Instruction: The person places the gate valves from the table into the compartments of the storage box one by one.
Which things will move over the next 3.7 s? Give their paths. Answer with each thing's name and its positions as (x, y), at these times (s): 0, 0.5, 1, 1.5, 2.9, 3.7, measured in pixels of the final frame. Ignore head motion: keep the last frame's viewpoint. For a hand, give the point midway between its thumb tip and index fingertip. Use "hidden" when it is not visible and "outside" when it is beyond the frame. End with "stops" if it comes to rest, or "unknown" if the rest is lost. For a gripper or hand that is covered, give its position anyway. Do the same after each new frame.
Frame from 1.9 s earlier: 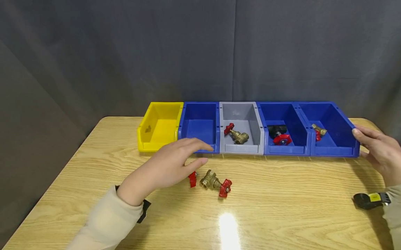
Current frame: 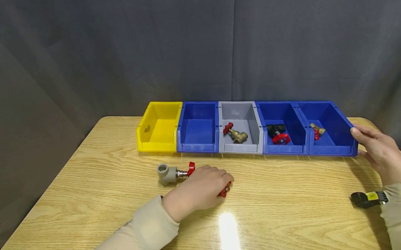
brass gate valve with red handwheel: (219, 187) (220, 187) (222, 193) (212, 175) (198, 132) hidden
left hand: (226, 186) (225, 184) (230, 190) (219, 172) (203, 128) unknown

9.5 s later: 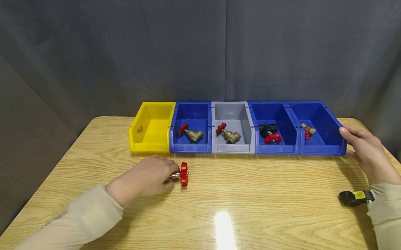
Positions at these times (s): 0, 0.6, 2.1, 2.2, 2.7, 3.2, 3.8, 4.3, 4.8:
gray plastic valve with red handwheel: (172, 175) (172, 176) (155, 164) (154, 163) (148, 154) (147, 144) (144, 133) (147, 129) (148, 128)
left hand: (177, 176) (178, 176) (162, 164) (160, 163) (155, 155) (154, 145) (152, 134) (154, 130) (155, 129)

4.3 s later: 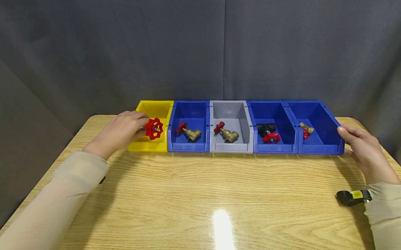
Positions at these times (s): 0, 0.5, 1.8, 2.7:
left hand: (152, 129) (153, 128) (159, 134) (159, 134)

